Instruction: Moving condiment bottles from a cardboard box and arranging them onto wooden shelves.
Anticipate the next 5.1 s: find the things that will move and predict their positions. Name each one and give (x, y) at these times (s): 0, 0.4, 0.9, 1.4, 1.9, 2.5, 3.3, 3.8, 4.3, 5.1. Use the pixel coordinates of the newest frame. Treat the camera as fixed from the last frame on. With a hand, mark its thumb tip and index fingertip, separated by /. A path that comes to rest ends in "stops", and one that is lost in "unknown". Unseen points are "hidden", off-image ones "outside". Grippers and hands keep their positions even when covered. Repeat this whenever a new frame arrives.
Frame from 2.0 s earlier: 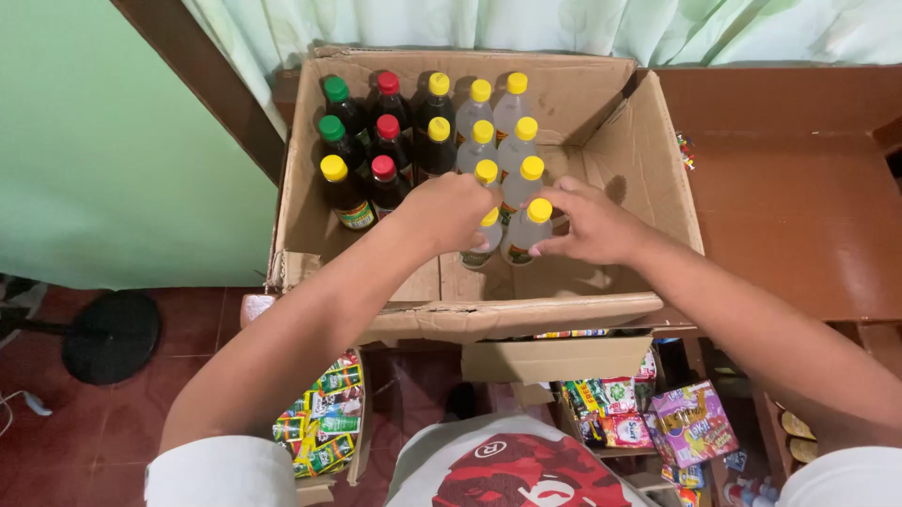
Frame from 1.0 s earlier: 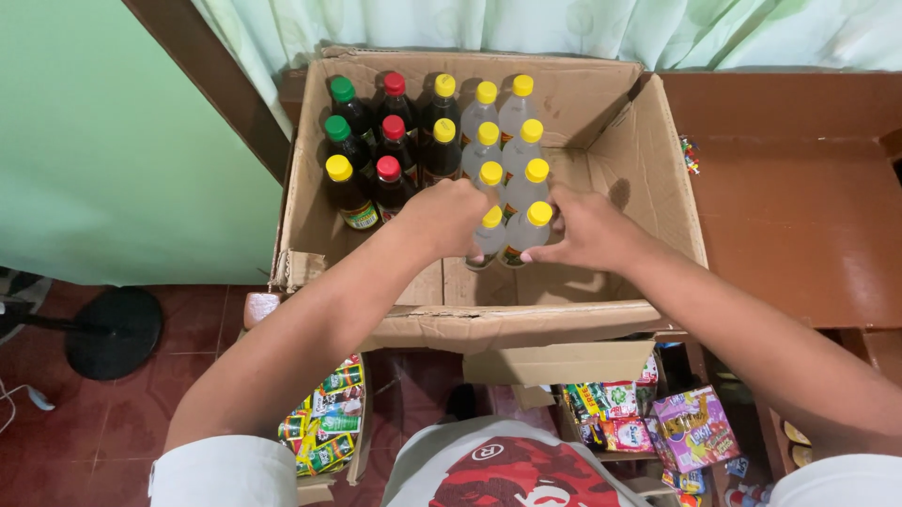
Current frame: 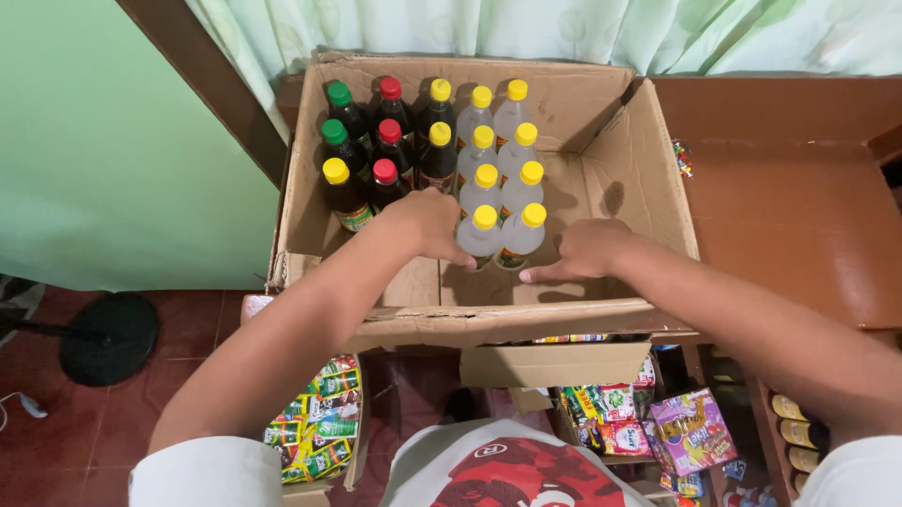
left hand: (466, 272)/(455, 233) (476, 274)/(445, 237) (474, 273)/(474, 246) (469, 277)/(468, 240) (474, 274)/(479, 235) (450, 279)/(428, 250) (784, 231)/(785, 149) outside outside outside
right hand: (528, 284)/(585, 273) (522, 273)/(509, 236) (520, 271)/(518, 237) (524, 278)/(521, 243) (527, 271)/(518, 241) (552, 271)/(553, 210) (801, 323)/(764, 204) outside outside outside

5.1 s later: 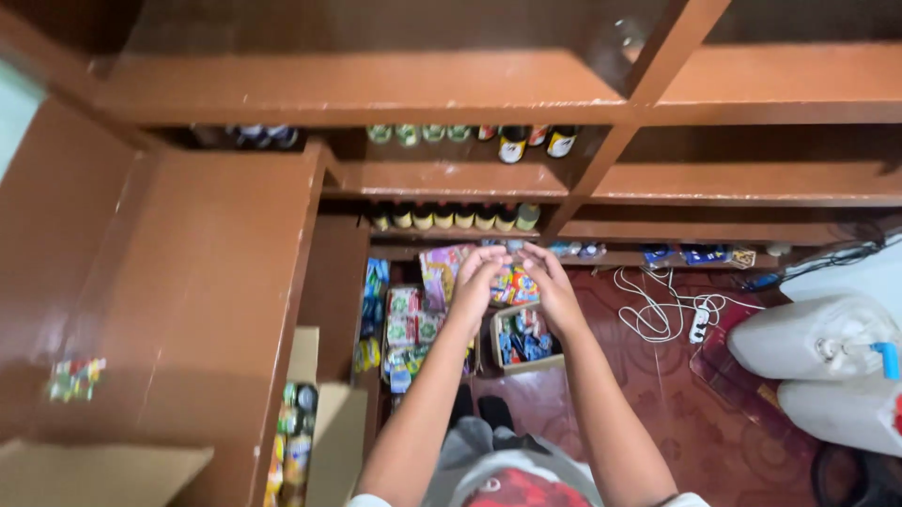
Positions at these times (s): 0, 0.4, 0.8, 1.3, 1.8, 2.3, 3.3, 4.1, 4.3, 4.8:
dark sauce bottle with red cap and white-yellow label: (512, 144) (512, 144) (512, 144) (512, 144) (512, 144) (512, 144) (522, 150) (516, 178) (511, 192) (486, 210)
left hand: (498, 261)/(504, 252) (505, 256)/(512, 247) (509, 271)/(513, 261) (521, 198)/(519, 189) (502, 140)/(497, 136) (497, 130)/(495, 122) (507, 126)/(515, 119) (495, 160)/(506, 161) (486, 177)/(496, 173) (457, 192)/(471, 191)
right hand: (529, 263)/(524, 246) (532, 255)/(530, 241) (557, 243)/(547, 232) (540, 207)/(540, 189) (533, 157)/(541, 141) (533, 135)/(542, 124) (525, 138)/(526, 126) (518, 169)/(520, 161) (517, 179)/(510, 168) (500, 188)/(481, 178)

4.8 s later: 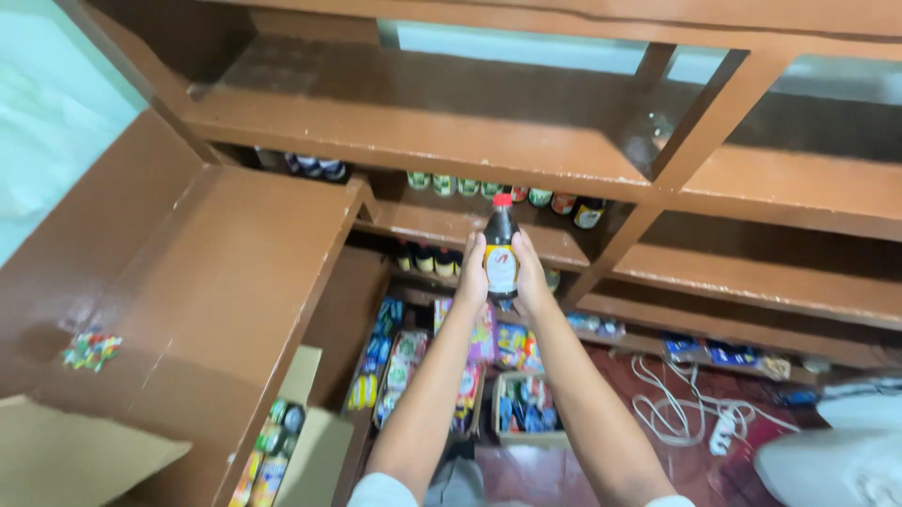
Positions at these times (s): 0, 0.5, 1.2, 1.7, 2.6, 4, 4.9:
dark sauce bottle with red cap and white-yellow label: (500, 251) (497, 245) (416, 285) (292, 366) outside outside outside
left hand: (477, 233)/(490, 234) (470, 233)/(484, 233) (382, 293)/(398, 282) (219, 431)/(235, 403) outside outside outside
right hand: (517, 233)/(501, 222) (512, 232)/(495, 226) (436, 267)/(404, 272) (261, 408)/(226, 393) outside outside outside

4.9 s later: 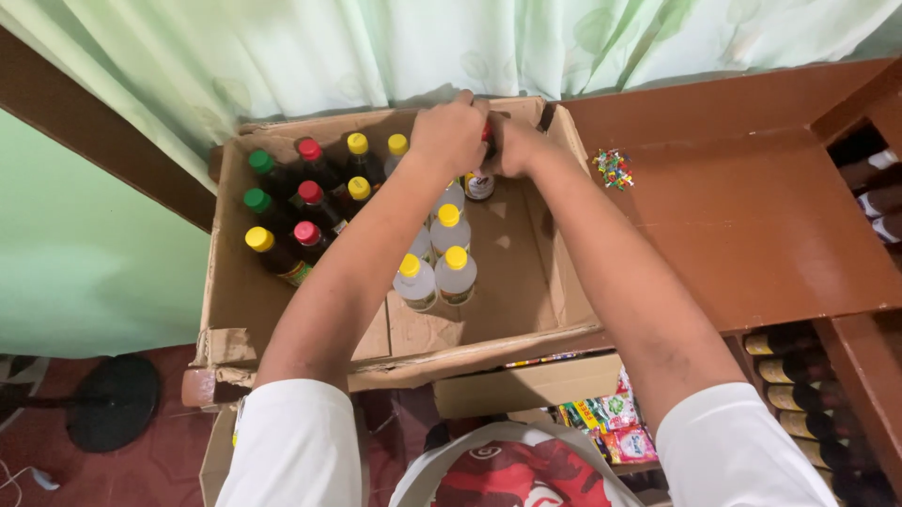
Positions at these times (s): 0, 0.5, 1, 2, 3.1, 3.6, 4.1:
left hand: (475, 145)/(476, 118) (487, 130)/(488, 105) (540, 240)/(521, 168) (757, 474)/(772, 458) outside outside outside
right hand: (479, 175)/(481, 132) (516, 126)/(514, 110) (551, 301)/(519, 204) outside/(835, 475) outside outside outside

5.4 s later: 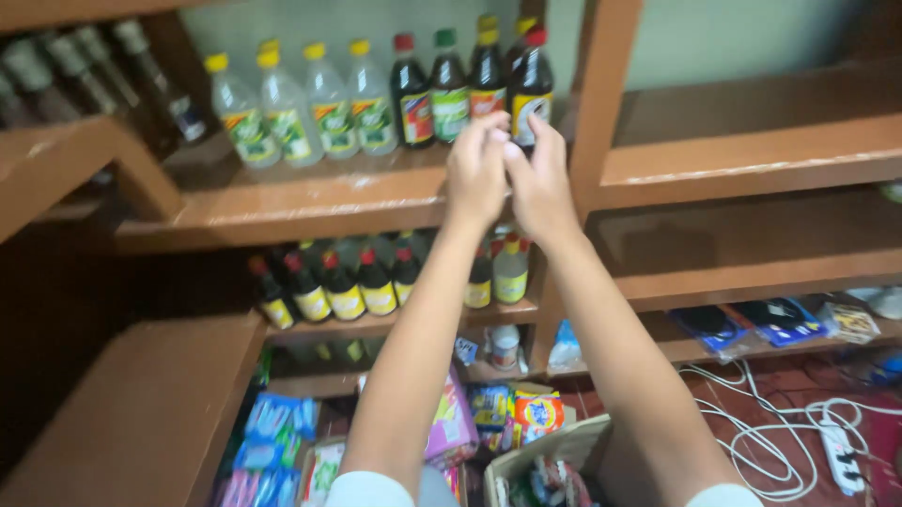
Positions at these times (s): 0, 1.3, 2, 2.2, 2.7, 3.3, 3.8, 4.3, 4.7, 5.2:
dark sauce bottle with red cap and white-yellow label: (531, 93) (514, 115) (506, 114) (502, 121) (527, 121) (475, 113) (377, 111) (87, 154) hidden hidden
left hand: (498, 128)/(504, 112) (477, 132)/(484, 133) (474, 123)/(488, 123) (468, 117)/(485, 119) (503, 115)/(516, 111) (448, 126)/(496, 142) (349, 162)/(413, 179) (195, 254)/(335, 256) unknown
right hand: (512, 148)/(535, 115) (488, 166)/(531, 128) (482, 154)/(529, 120) (480, 152)/(522, 116) (542, 118)/(530, 116) (508, 116)/(497, 123) (443, 127)/(425, 162) (381, 150)/(276, 183) unknown

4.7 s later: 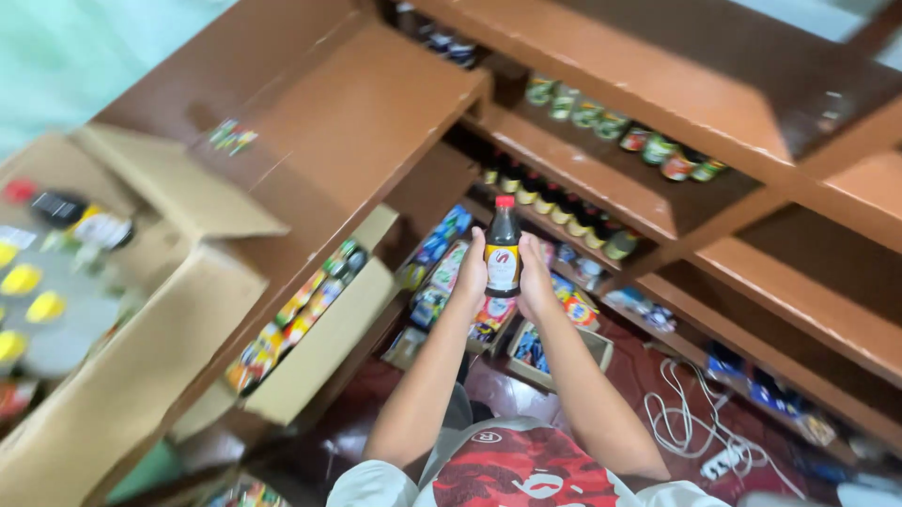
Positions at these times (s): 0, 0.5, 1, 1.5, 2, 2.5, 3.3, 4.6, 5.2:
dark sauce bottle with red cap and white-yellow label: (502, 251) (394, 246) (83, 191) (42, 210) (83, 233) (87, 239) (88, 237) stops
left hand: (476, 230)/(506, 236) (338, 250)/(371, 236) outside outside outside outside outside outside (418, 270)/(446, 226)
right hand: (526, 236)/(509, 232) (399, 237)/(379, 235) outside outside (44, 247)/outside (55, 257)/(52, 225) (61, 257)/(43, 220) (4, 159)/outside (449, 213)/(442, 183)

